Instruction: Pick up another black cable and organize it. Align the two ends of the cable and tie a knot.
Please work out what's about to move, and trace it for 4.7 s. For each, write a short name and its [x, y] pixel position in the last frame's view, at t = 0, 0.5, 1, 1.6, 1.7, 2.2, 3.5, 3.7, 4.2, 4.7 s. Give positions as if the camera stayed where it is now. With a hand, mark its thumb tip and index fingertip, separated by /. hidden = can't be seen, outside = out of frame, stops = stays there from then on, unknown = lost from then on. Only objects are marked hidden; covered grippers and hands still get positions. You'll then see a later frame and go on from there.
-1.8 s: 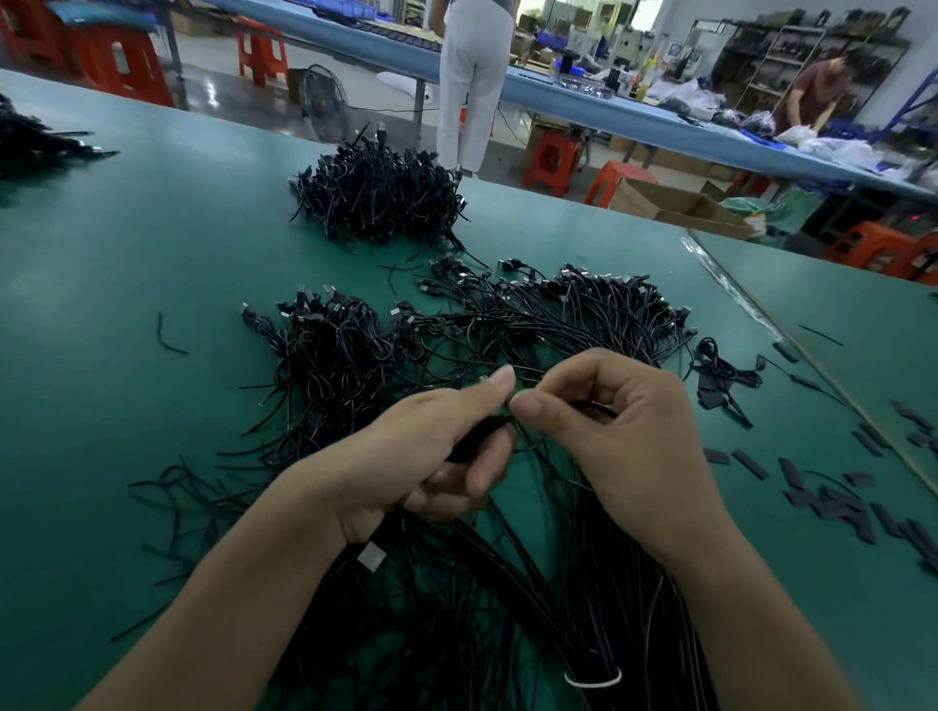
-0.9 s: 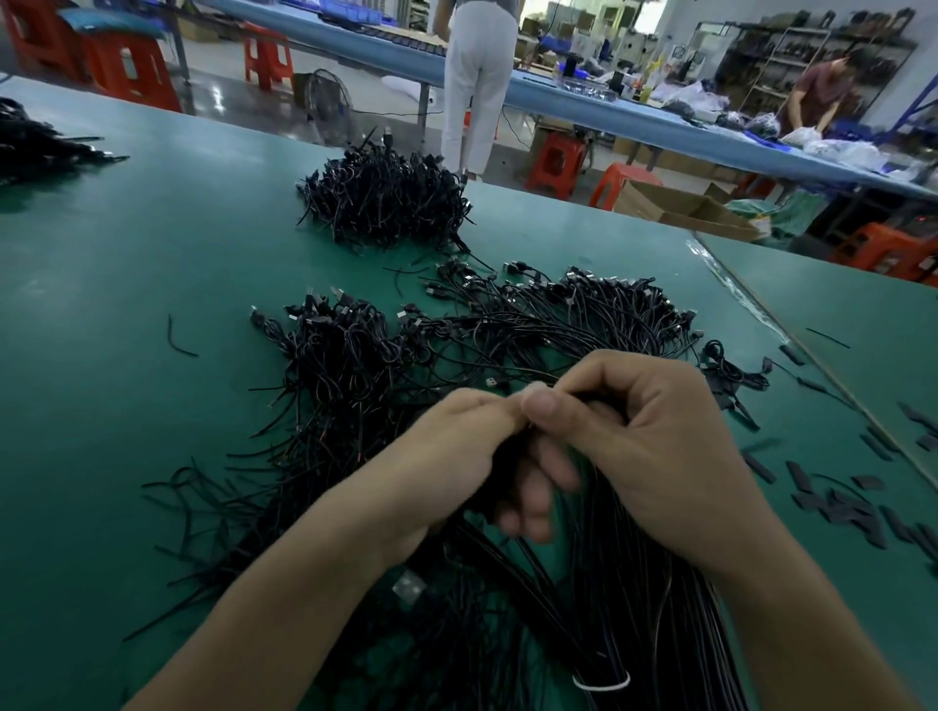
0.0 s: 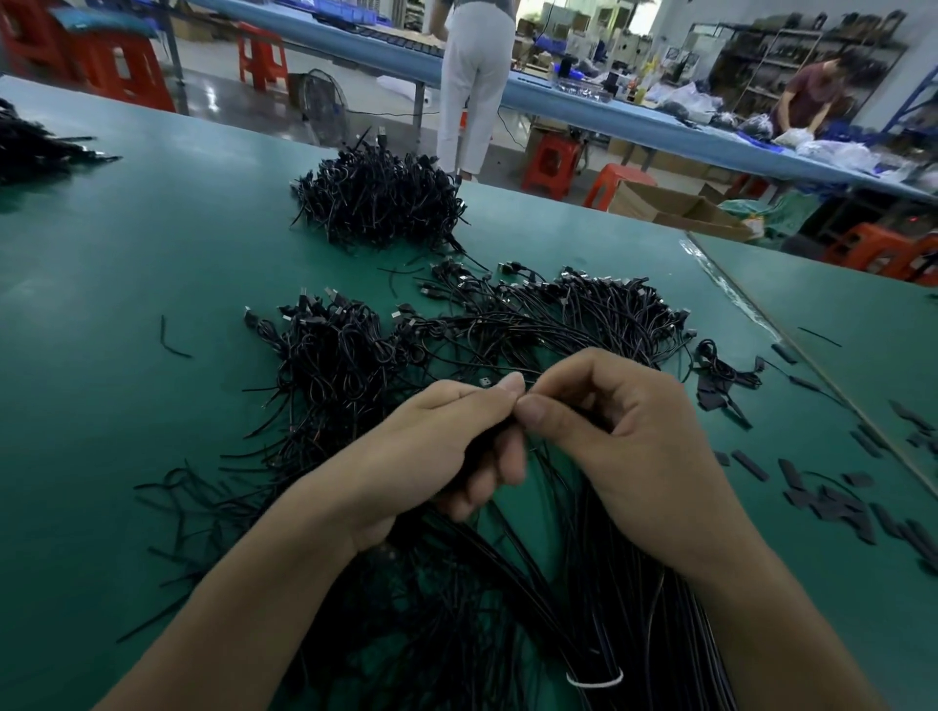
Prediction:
black USB cable: [481, 447] [495, 477] [437, 371] [386, 336] [389, 335] [411, 328] [483, 381] [469, 371] [451, 360] [442, 444]
black twist tie: hidden hidden hidden hidden hidden hidden [430, 348] [409, 350] hidden hidden
left hand: [528, 369]/[515, 481] [501, 385]/[498, 467] [433, 304]/[437, 390] [367, 272]/[345, 373] [372, 269]/[349, 368] [406, 287]/[397, 361] [468, 318]/[488, 376] [442, 309]/[514, 341] [432, 296]/[458, 404] [467, 401]/[463, 434]
right hand: [515, 404]/[526, 413] [503, 408]/[512, 416] [472, 392]/[493, 388] [342, 534]/[364, 558] [340, 532]/[372, 561] [391, 479]/[407, 517] [502, 359]/[484, 348] [468, 380]/[451, 364] [450, 400]/[438, 387] [456, 425]/[454, 428]

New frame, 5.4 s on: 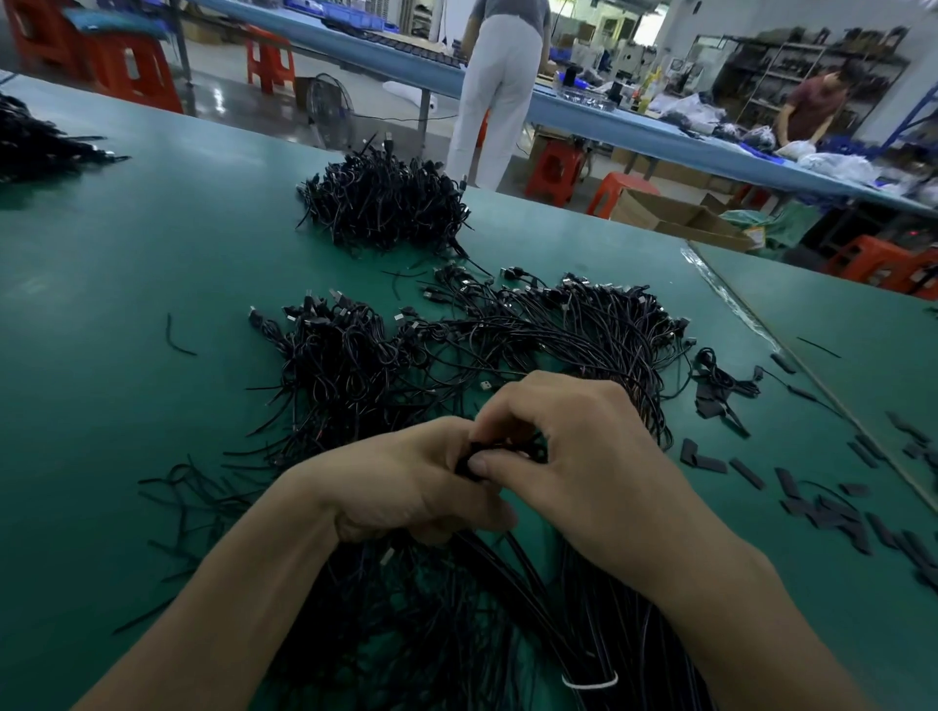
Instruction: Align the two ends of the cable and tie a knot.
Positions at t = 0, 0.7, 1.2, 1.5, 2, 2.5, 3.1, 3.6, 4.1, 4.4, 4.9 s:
black USB cable: [476, 460] [466, 446] [492, 403] [518, 359] [531, 385] [515, 360] [507, 339] [493, 359] [532, 383] [537, 322] [506, 390]
left hand: [509, 514]/[471, 502] [498, 494]/[484, 487] [508, 405]/[520, 397] [511, 385]/[525, 346] [515, 352]/[542, 349] [531, 391]/[523, 330] [511, 378]/[508, 393] [504, 345]/[535, 334] [466, 325]/[559, 393] [544, 396]/[572, 411] [457, 314]/[539, 401]
right hand: [466, 457]/[470, 442] [492, 459]/[472, 445] [509, 379]/[519, 385] [530, 368]/[555, 365] [533, 361]/[567, 356] [528, 376]/[565, 371] [521, 345]/[567, 342] [489, 396]/[526, 401] [553, 355]/[595, 370] [540, 350]/[580, 376] [510, 391]/[547, 390]

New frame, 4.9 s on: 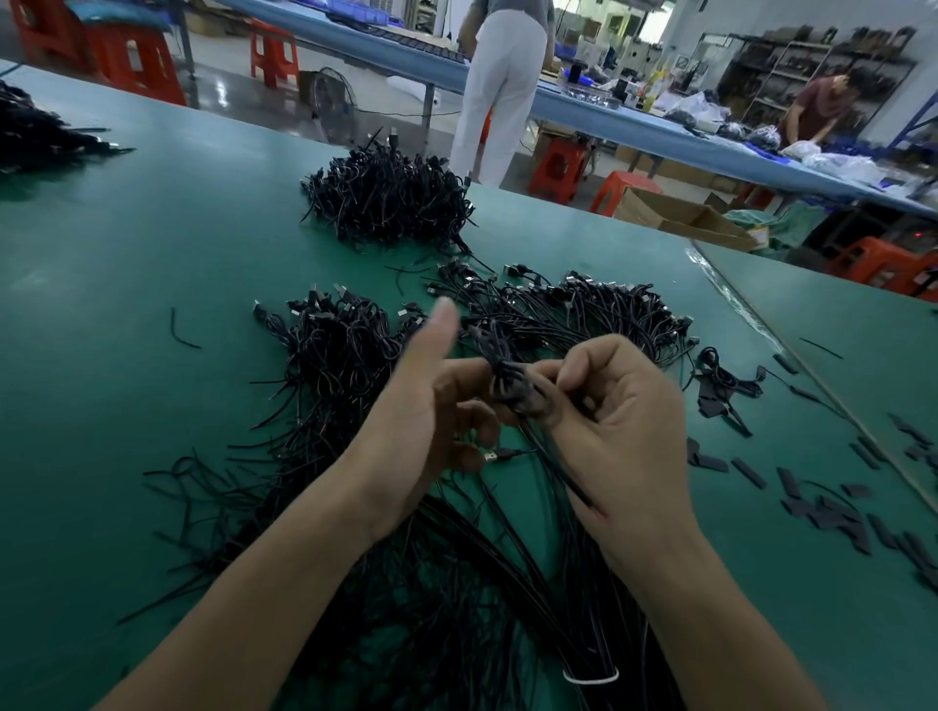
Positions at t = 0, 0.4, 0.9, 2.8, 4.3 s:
black USB cable: [511, 386] [503, 402] [381, 325] hidden hidden
black USB cable: hidden hidden hidden [417, 386] [501, 369]
left hand: [464, 309]/[545, 397] [505, 395]/[521, 409] [399, 337]/[408, 331] [348, 294]/[408, 354] [470, 351]/[423, 402]
right hand: [516, 387]/[554, 387] [509, 397]/[547, 398] [497, 469]/[500, 474] [469, 414]/[496, 468] [564, 413]/[557, 435]

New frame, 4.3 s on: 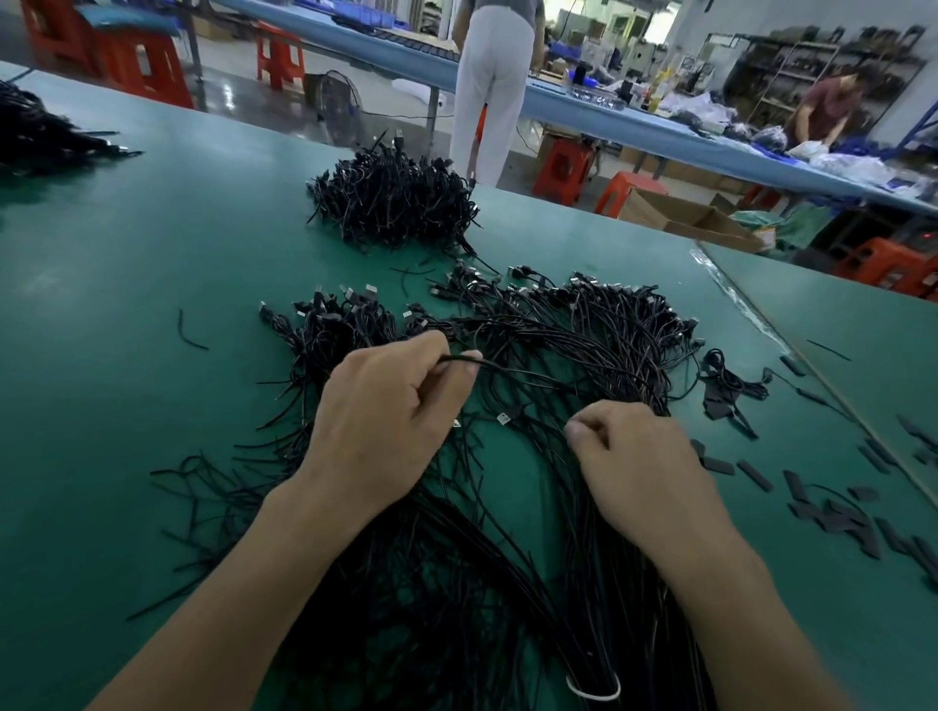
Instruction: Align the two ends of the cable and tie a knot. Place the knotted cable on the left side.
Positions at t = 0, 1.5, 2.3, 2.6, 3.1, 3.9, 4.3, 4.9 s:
black USB cable: [506, 371] [497, 418] [547, 409] [448, 477] [483, 459] [464, 398] [486, 440] [456, 412]
left hand: [475, 352]/[429, 403] [506, 422]/[434, 456] [545, 412]/[476, 493] [463, 311]/[513, 387] [514, 379]/[531, 455] [472, 337]/[512, 333] [525, 376]/[503, 476] [466, 327]/[511, 356]
right hand: [569, 415]/[561, 436] [507, 400]/[511, 403] [593, 350]/[560, 388] [451, 449]/[466, 510] [474, 423]/[481, 461] [483, 439]/[484, 492] [524, 387]/[534, 397] [473, 449]/[488, 497]

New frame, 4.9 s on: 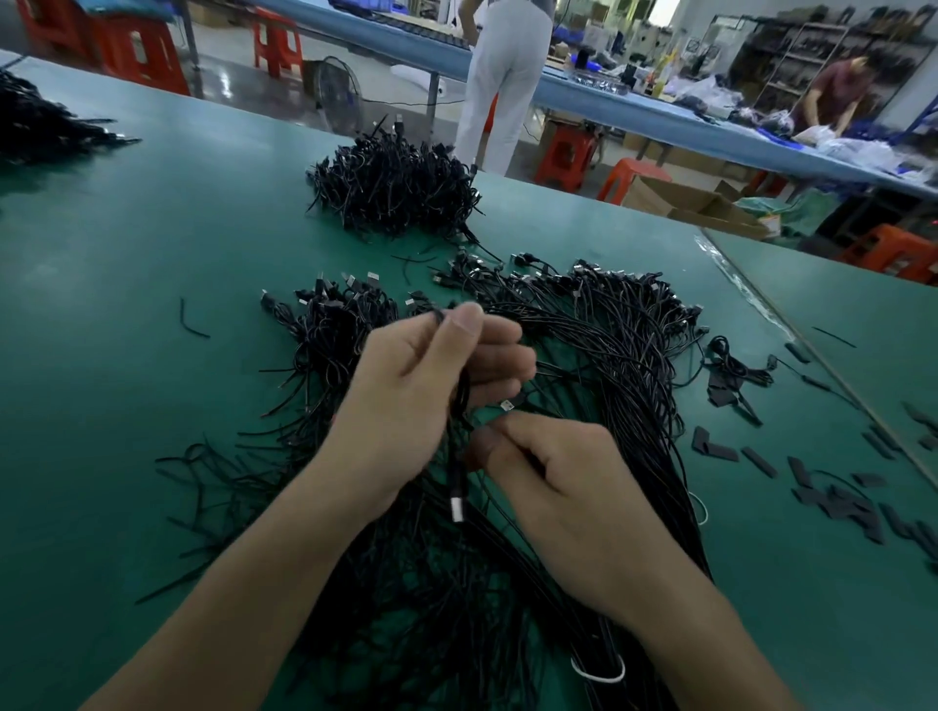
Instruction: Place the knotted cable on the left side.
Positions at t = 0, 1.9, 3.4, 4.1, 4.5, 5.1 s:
black USB cable: [460, 396] [459, 362] [443, 354] [480, 381] [463, 355] [426, 459]
black twist tie: hidden hidden hidden [428, 348] [418, 330] hidden
black twist tie: hidden hidden hidden [428, 348] [418, 330] hidden
left hand: [470, 310]/[516, 340] [459, 317]/[442, 395] [442, 305]/[417, 388] [474, 316]/[529, 342] [442, 301]/[503, 345] [481, 382]/[447, 440]
right hand: [478, 432]/[493, 481] [446, 459]/[469, 432] [447, 443]/[439, 461] [474, 381]/[461, 370] [469, 392]/[454, 387] [456, 418]/[452, 420]

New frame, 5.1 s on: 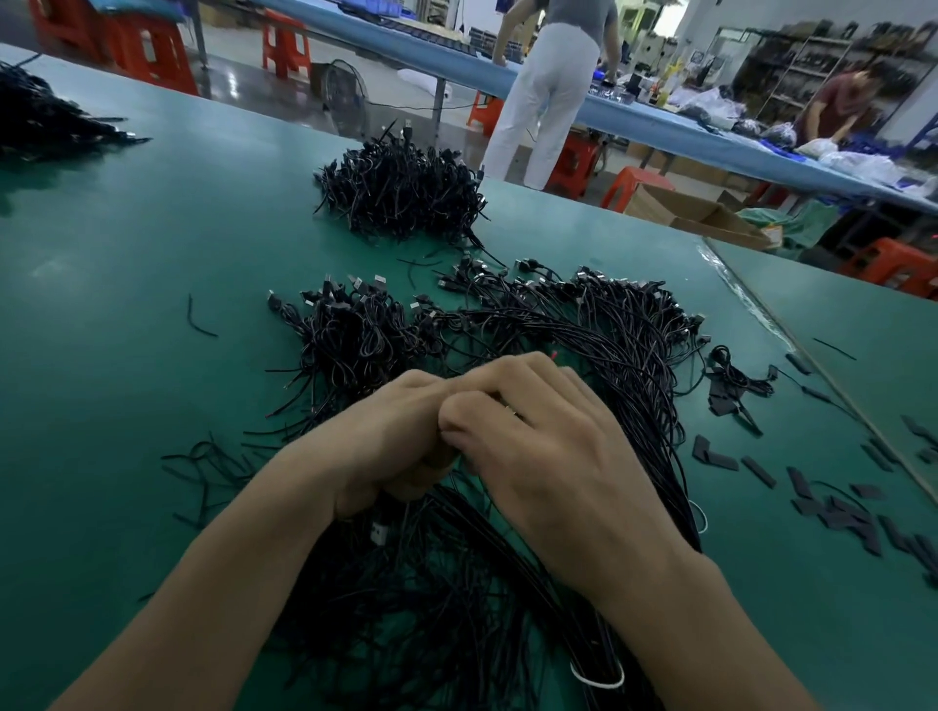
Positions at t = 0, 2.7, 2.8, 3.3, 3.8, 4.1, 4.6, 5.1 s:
black USB cable: [432, 462] [475, 439] [481, 426] [509, 396] [518, 355] [498, 377] [515, 395] [518, 366]
left hand: [487, 386]/[454, 443] [504, 455]/[507, 459] [513, 448]/[523, 441] [516, 418]/[520, 400] [527, 390]/[519, 371] [468, 363]/[517, 315] [493, 330]/[525, 387] [530, 403]/[517, 412]
right hand: [462, 421]/[459, 423] [486, 430]/[488, 428] [496, 421]/[497, 418] [522, 392]/[522, 390] [518, 372]/[524, 369] [504, 390]/[527, 391] [520, 398]/[556, 397] [524, 378]/[566, 380]

